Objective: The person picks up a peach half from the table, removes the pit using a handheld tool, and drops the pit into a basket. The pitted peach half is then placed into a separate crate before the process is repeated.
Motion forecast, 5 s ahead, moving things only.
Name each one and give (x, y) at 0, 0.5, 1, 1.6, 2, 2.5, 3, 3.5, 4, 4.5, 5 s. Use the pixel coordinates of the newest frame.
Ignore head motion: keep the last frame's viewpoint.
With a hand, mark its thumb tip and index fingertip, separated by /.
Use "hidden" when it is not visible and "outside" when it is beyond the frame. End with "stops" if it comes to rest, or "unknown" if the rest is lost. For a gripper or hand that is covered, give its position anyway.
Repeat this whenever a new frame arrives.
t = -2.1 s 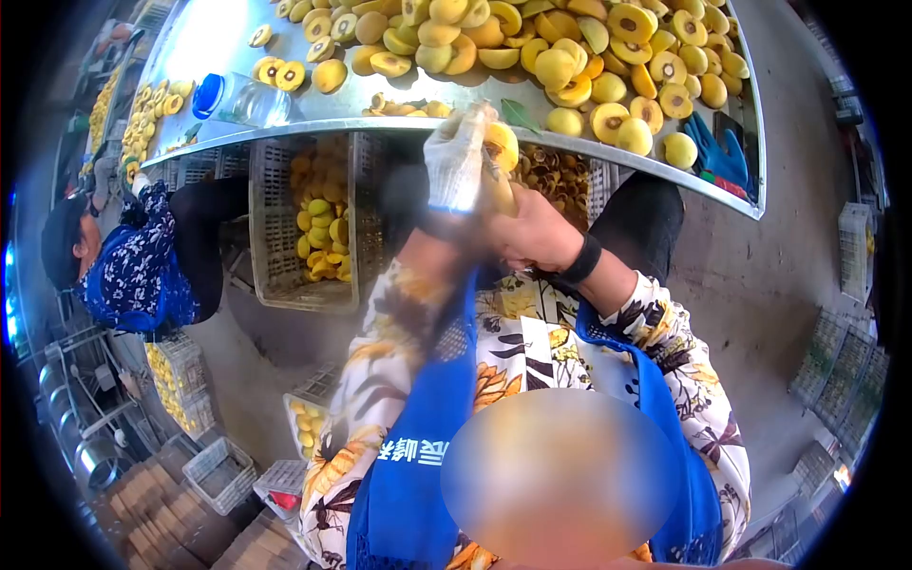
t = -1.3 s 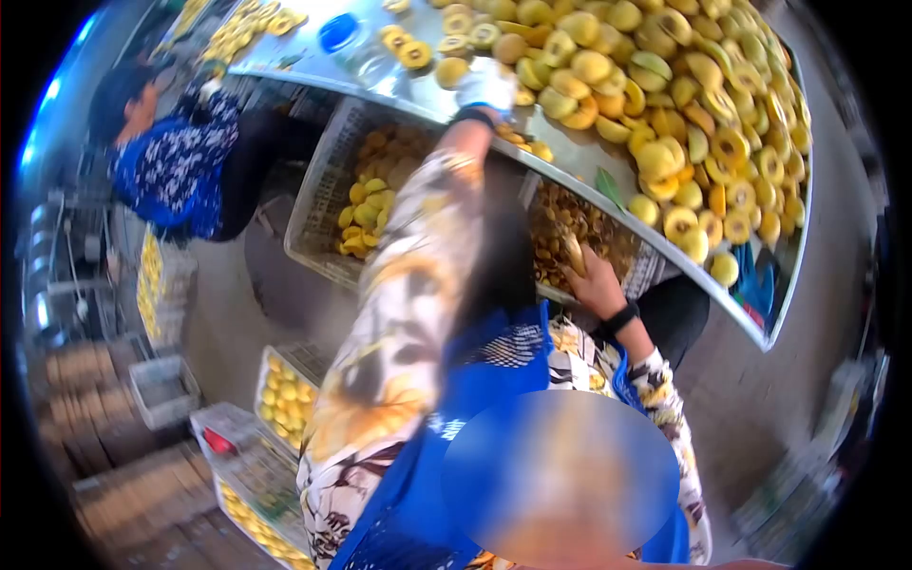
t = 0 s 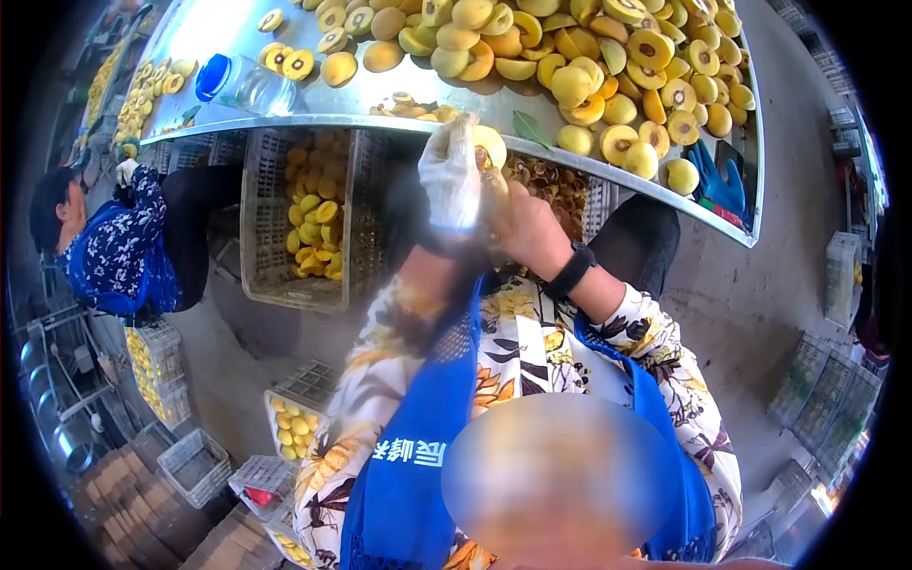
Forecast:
wooden-handled pitting tool: (493, 185) (499, 193) (528, 213) (513, 210) (552, 176) (519, 153) (513, 169) (507, 188) (518, 217) (534, 214) (514, 146)
yellow peach half: (450, 61) (450, 61) (450, 61) (463, 71) (479, 80) (501, 126) (505, 129) (512, 152) (367, 150) hidden hidden
yellow peach half: hidden hidden hidden hidden hidden (464, 38) (464, 38) (464, 38) (464, 38) (466, 18) (498, 119)
left hand: (463, 119)/(475, 121) (481, 122)/(491, 129) (326, 128)/(312, 128) (472, 90)/(474, 50) (472, 69)/(473, 48) (469, 90)/(506, 96) (478, 106)/(494, 101) (499, 107)/(518, 120) (336, 129)/(351, 123) (485, 34)/(483, 8) (472, 103)/(477, 90)
right hand: (489, 213)/(504, 202) (492, 226)/(492, 227) (526, 235)/(537, 223) (510, 230)/(508, 218) (543, 193)/(555, 175) (525, 183)/(536, 175) (506, 196)/(513, 184) (500, 230)/(494, 222) (520, 240)/(527, 223) (531, 236)/(545, 224) (514, 171)/(528, 163)

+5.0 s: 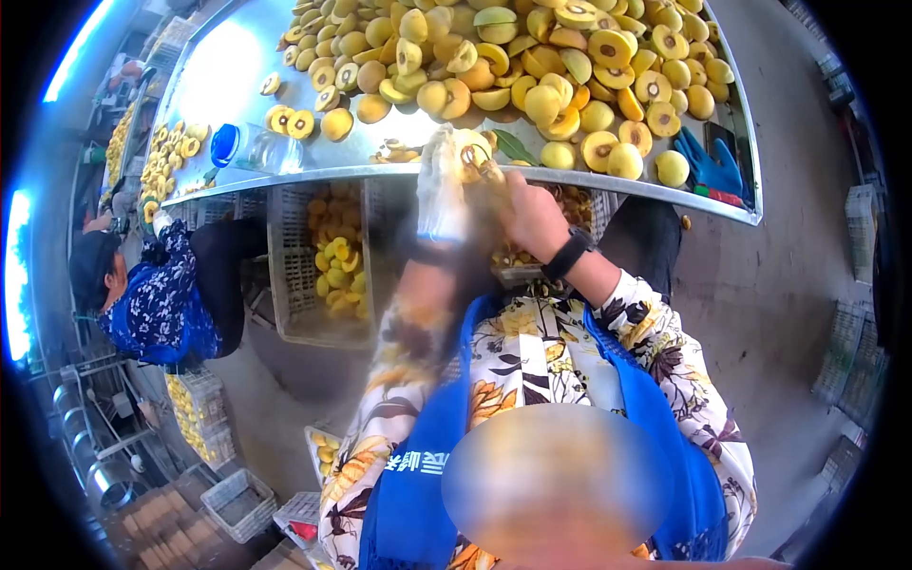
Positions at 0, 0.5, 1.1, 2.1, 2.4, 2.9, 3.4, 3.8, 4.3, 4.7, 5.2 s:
wooden-handled pitting tool: (492, 175) (490, 198) (486, 214) (499, 240) (524, 222) (488, 180) (486, 205) (482, 207) (490, 222) (532, 210) (539, 156)
yellow peach half: (472, 154) (480, 173) (481, 183) hidden hidden hidden hidden hidden hidden hidden hidden
yellow peach half: (432, 97) (432, 97) (432, 97) (432, 97) (431, 92) (465, 159) (479, 178) (477, 179) (404, 184) hidden hidden
yellow peach half: (455, 98) (455, 98) (455, 98) (455, 98) (455, 98) (455, 98) (455, 98) (455, 98) (455, 98) (463, 105) (507, 170)
left hand: (444, 144)/(449, 131) (465, 154)/(478, 146) (459, 151)/(478, 160) (412, 120)/(413, 89) (426, 107)/(428, 79) (431, 147)/(451, 139) (458, 141)/(484, 162) (458, 151)/(477, 161) (389, 160)/(409, 165) (467, 121)/(454, 90) (490, 183)/(511, 158)
right hand: (494, 199)/(508, 189) (498, 222)/(501, 214) (486, 250)/(481, 243) (503, 255)/(498, 241) (519, 241)/(531, 227) (491, 203)/(503, 194) (493, 230)/(494, 221) (484, 241)/(484, 243) (495, 252)/(494, 249) (529, 232)/(542, 222) (532, 154)/(519, 170)

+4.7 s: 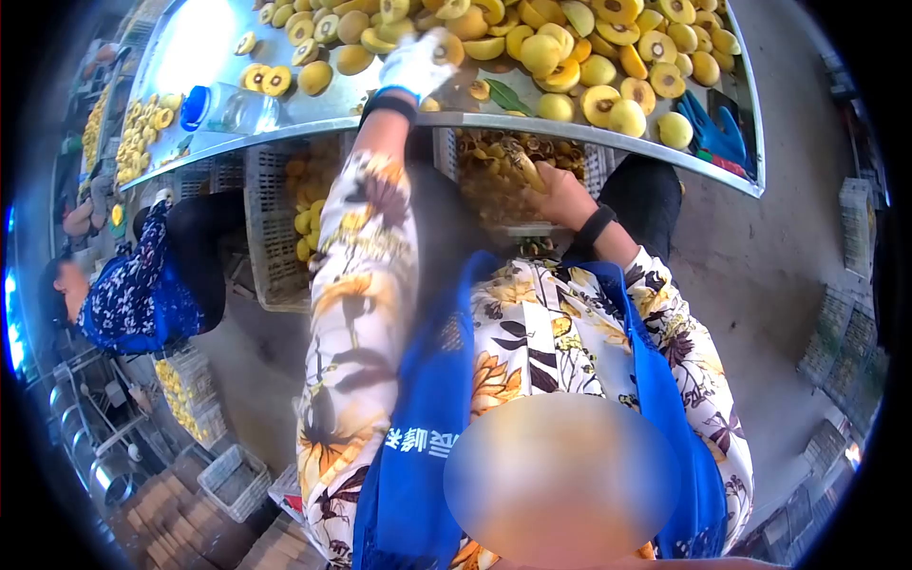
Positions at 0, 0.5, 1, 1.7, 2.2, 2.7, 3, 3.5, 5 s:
wooden-handled pitting tool: (524, 168) (536, 107) (506, 147) (486, 173) (476, 179) (484, 202) (512, 193) (542, 177) (503, 168)
yellow peach half: (446, 50) (499, 121) (471, 137) (471, 151) (471, 145) (487, 152) (352, 163) hidden hidden
yellow peach half: hidden (489, 64) (489, 64) (489, 64) (489, 64) (489, 64) (489, 64) hidden (493, 150)
left hand: (450, 68)/(435, 35) (477, 137)/(503, 108) (432, 108)/(455, 104) (448, 101)/(465, 110) (445, 105)/(462, 116) (461, 109)/(485, 127) (338, 122)/(326, 126) (508, 86)/(499, 56) (472, 119)/(483, 116)
right hand: (521, 192)/(535, 181) (528, 105)/(512, 122) (495, 163)/(517, 148) (484, 201)/(495, 189) (467, 198)/(474, 185) (474, 228)/(474, 225) (509, 224)/(510, 223) (544, 206)/(548, 187) (502, 199)/(513, 197)

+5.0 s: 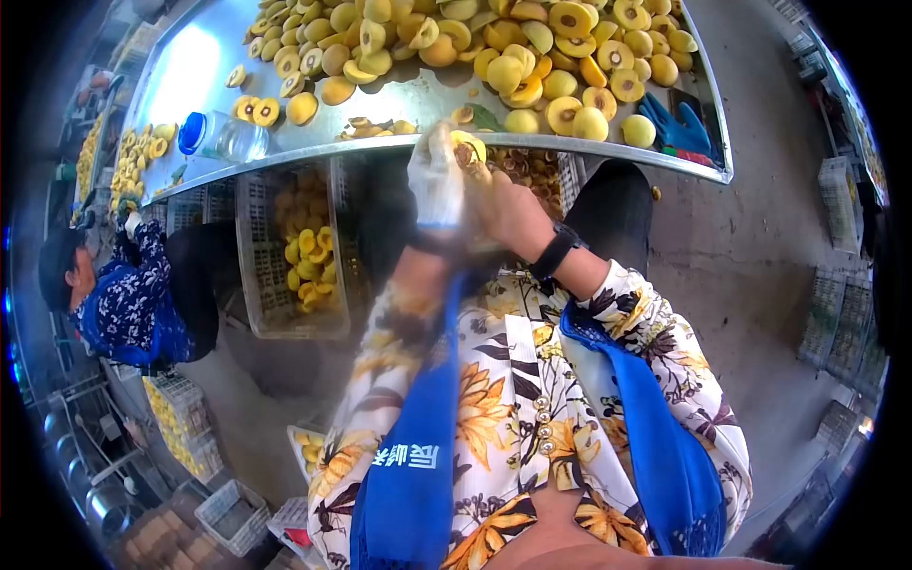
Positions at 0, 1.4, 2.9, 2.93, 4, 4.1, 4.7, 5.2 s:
wooden-handled pitting tool: (479, 174) (480, 193) (491, 172) (490, 173) (479, 197) (479, 197) (478, 198) (531, 198)
yellow peach half: (504, 73) (504, 73) (472, 155) (472, 156) (473, 165) (471, 164) (333, 189) hidden
left hand: (448, 128)/(458, 126) (327, 150)/(301, 152) (434, 126)/(458, 131) (434, 127)/(458, 132) (456, 133)/(469, 140) (453, 132)/(466, 139) (308, 161)/(317, 161) (493, 61)/(475, 53)
right hand: (480, 201)/(490, 199) (484, 214)/(492, 203) (487, 196)/(501, 181) (486, 197)/(501, 184) (470, 221)/(476, 221) (470, 225)/(472, 227) (482, 228)/(475, 222) (526, 216)/(537, 206)

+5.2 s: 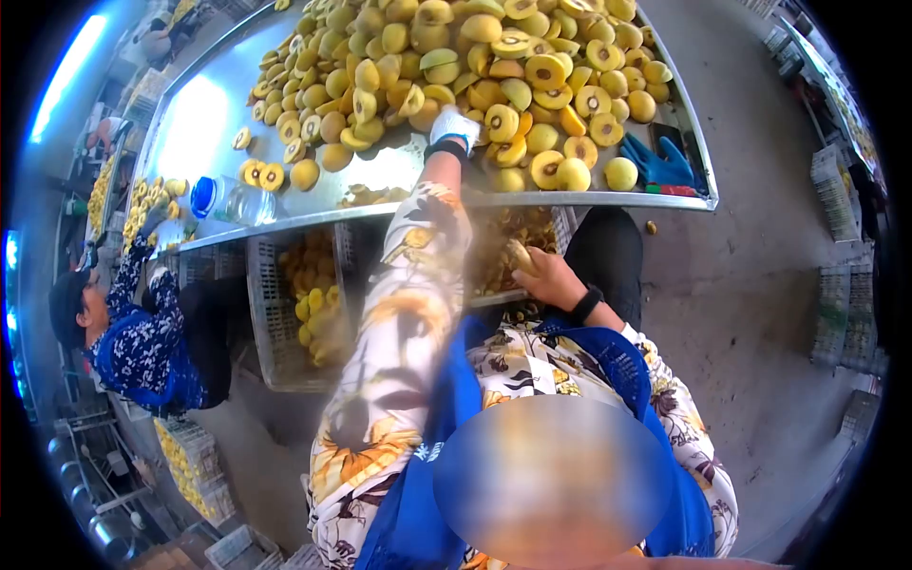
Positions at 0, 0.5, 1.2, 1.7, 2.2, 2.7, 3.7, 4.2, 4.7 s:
wooden-handled pitting tool: (519, 255) (510, 177) (464, 249) (472, 239) (463, 258) (464, 257) (498, 262) (533, 238) (485, 232)
yellow peach half: (470, 154) (469, 182) (456, 228) (457, 225) (452, 235) (458, 229) hidden hidden hidden
yellow peach half: hidden (475, 136) (475, 136) (475, 136) (475, 136) (475, 136) (475, 136) (468, 147) (459, 216)
left hand: (476, 123)/(460, 115) (469, 189)/(463, 166) (438, 213)/(465, 213) (429, 216)/(444, 207) (440, 210)/(457, 210) (439, 203)/(453, 209) (413, 167)/(412, 144) (471, 157)/(462, 131) (420, 196)/(450, 191)
right hand: (514, 272)/(525, 262) (486, 195)/(490, 175) (457, 265)/(471, 247) (470, 260)/(482, 255) (464, 276)/(467, 269) (460, 286)/(462, 283) (506, 273)/(501, 257) (524, 259)/(533, 234) (479, 250)/(493, 235)

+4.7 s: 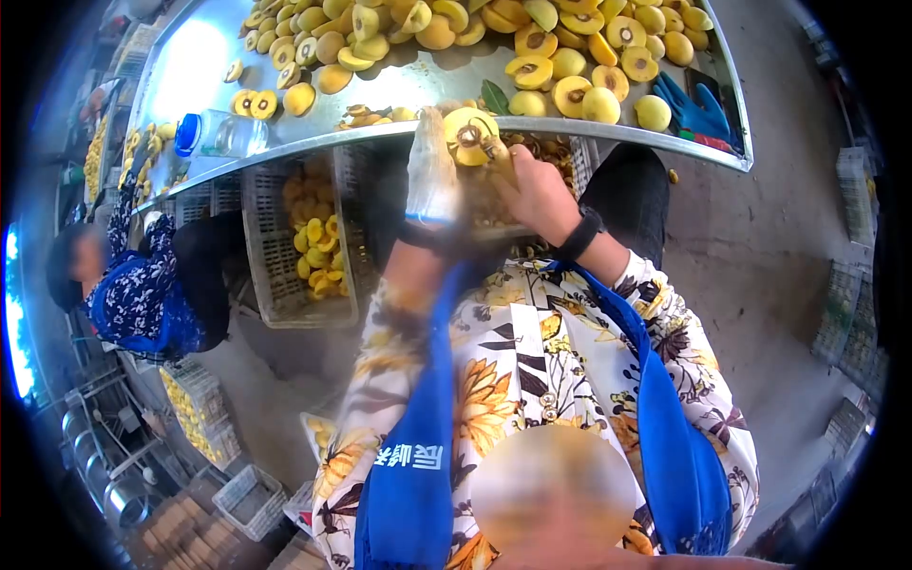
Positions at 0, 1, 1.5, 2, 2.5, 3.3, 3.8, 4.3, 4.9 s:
wooden-handled pitting tool: (499, 157) (512, 145) (499, 167) (491, 172) (479, 186) (477, 186) (465, 190) (452, 196) (497, 189)
yellow peach half: (469, 135) (481, 170) (459, 154) (473, 156) (462, 165) (464, 155) (470, 158) (379, 165) hidden
left hand: (424, 111)/(460, 107) (473, 137)/(490, 139) (422, 122)/(451, 122) (443, 126)/(462, 122) (445, 112)/(478, 134) (441, 117)/(467, 124) (455, 152)/(467, 155) (344, 151)/(382, 146) (438, 79)/(430, 62)
right hand: (491, 176)/(509, 161) (495, 158)/(502, 135) (482, 189)/(504, 178) (487, 199)/(505, 192) (478, 207)/(491, 203) (465, 219)/(469, 216) (461, 228)/(472, 235) (454, 215)/(458, 208) (478, 216)/(492, 197)

